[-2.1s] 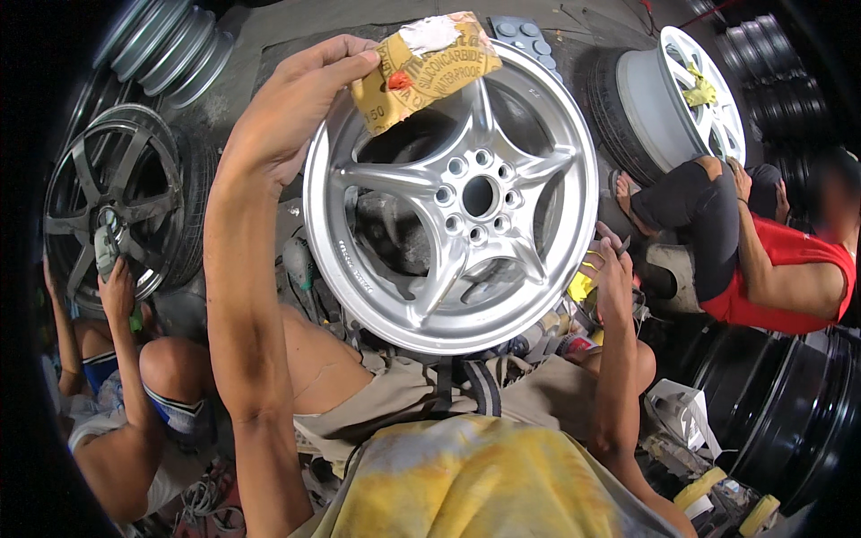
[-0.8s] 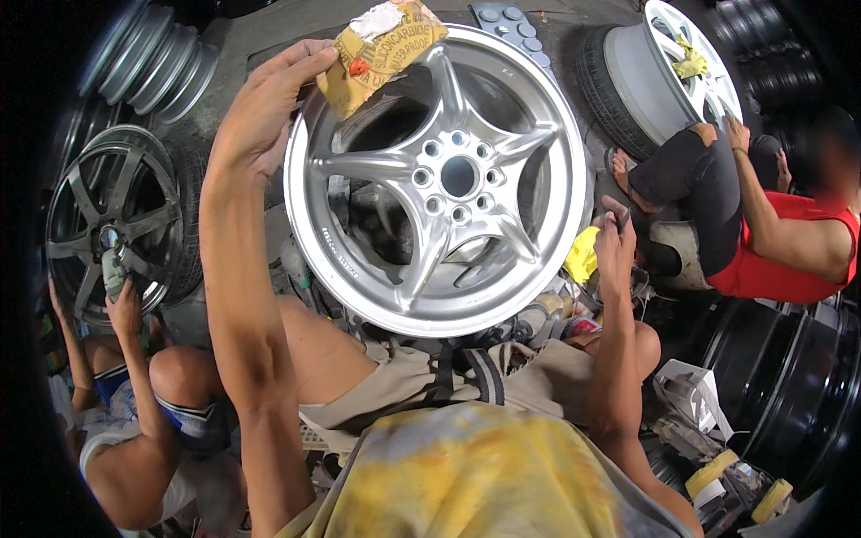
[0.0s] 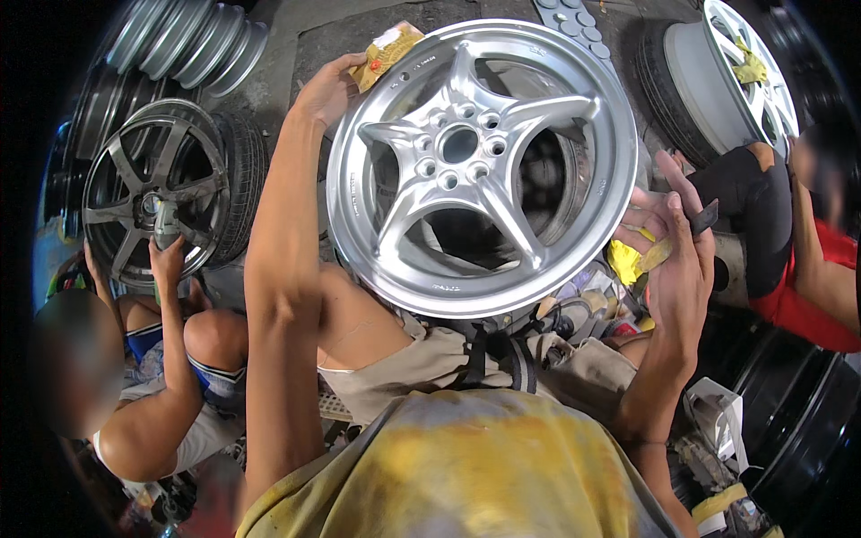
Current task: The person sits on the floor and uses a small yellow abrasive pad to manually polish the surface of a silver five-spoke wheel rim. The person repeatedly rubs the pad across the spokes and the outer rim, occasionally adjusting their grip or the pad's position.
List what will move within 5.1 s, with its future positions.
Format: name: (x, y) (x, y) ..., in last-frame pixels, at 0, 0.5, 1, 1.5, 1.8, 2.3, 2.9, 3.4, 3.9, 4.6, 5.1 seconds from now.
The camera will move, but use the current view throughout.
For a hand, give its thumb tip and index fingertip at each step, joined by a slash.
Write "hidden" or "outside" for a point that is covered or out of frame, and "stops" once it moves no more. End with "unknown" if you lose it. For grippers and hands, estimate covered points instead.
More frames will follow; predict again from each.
yellow sandpaper piece with putty: (386, 54) (380, 57) (365, 83) (386, 89) (391, 57) (413, 41) (407, 68) (461, 277) (484, 356) (496, 327) (492, 337)
small putty knife: (681, 234) (674, 215) (677, 214) (673, 239) (644, 270) (671, 230) (642, 274) (668, 238) (666, 252) (681, 261) (677, 256)
left hand: (360, 52)/(374, 57) (358, 62)/(367, 67) (346, 87)/(354, 95) (359, 78)/(364, 90) (363, 54)/(370, 61) (390, 40)/(394, 47) (383, 59)/(390, 67) (439, 237)/(443, 234) (465, 339)/(472, 334) (456, 305)/(470, 301) (456, 316)/(469, 313)
right hand: (677, 194)/(659, 161) (673, 173)/(651, 145) (676, 173)/(655, 145) (673, 205)/(660, 181) (648, 231)/(635, 205) (670, 191)/(651, 168) (640, 242)/(628, 222) (658, 220)/(652, 206) (643, 235)/(645, 225) (661, 238)/(663, 227) (660, 236)/(661, 225)

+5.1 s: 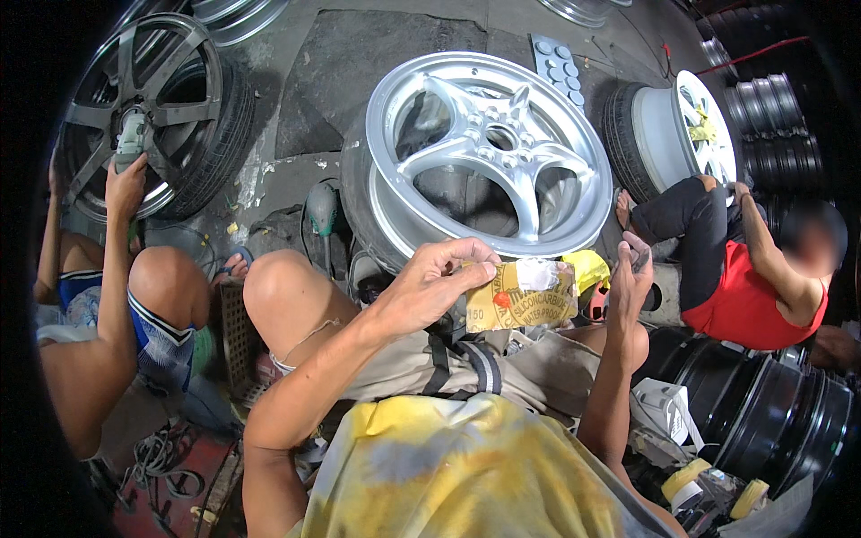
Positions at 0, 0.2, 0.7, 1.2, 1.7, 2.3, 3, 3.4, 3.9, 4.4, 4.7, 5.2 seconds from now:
yellow sandpaper piece with putty: (521, 295) (522, 296) (511, 316) (474, 346) (257, 118) (375, 94) (415, 80) (420, 77) (357, 37) (315, 26) stops
small putty knife: (638, 261) (638, 261) (633, 263) (637, 272) (633, 265) (625, 195) (632, 202) (630, 203) (629, 204) (631, 202) (632, 208) (633, 210)
left hand: (492, 272)/(496, 275) (490, 271)/(495, 275) (480, 293)/(484, 298) (458, 323)/(456, 328) (228, 114)/(247, 111) (355, 87)/(365, 98) (392, 65)/(395, 77) (395, 61)/(400, 69) (335, 40)/(335, 45) (296, 38)/(298, 37) (298, 38)/(302, 37) (292, 43)/(295, 39)
right hand: (626, 244)/(625, 238) (625, 244)/(624, 237) (622, 246)/(621, 240) (626, 255)/(624, 250) (623, 254)/(612, 246) (612, 192)/(603, 173) (624, 191)/(617, 172) (620, 191)/(613, 172) (620, 195)/(613, 179) (623, 191)/(620, 183) (625, 197)/(625, 188) (623, 202)/(624, 193)

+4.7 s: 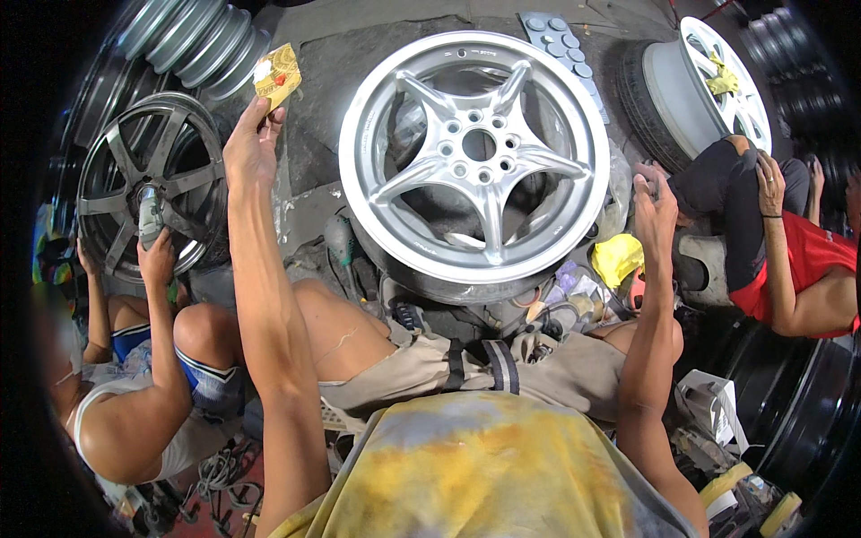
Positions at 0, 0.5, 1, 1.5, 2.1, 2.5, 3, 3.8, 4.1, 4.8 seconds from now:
yellow sandpaper piece with putty: (276, 77) (269, 79) (487, 114) (670, 281) (661, 365) hidden hidden (624, 401) stops
small putty knife: (654, 188) (655, 190) (674, 222) (722, 297) (683, 384) (637, 418) (608, 309) (603, 375) (609, 345) (618, 277)
left hand: (261, 99)/(267, 94) (254, 107)/(260, 100) (443, 127)/(447, 108) (645, 266)/(644, 254) (650, 268)/(646, 257) (517, 323)/(514, 316) (464, 341)/(465, 333) (423, 358)/(424, 345) (416, 371)/(419, 358) (559, 312)/(557, 303)
right hand: (643, 178)/(643, 167) (642, 183)/(644, 173) (657, 213)/(657, 202) (703, 291)/(702, 257) (667, 375)/(672, 359) (633, 416)/(648, 413) (595, 319)/(605, 301) (592, 370)/(589, 362) (548, 370)/(556, 360) (609, 271)/(609, 275)

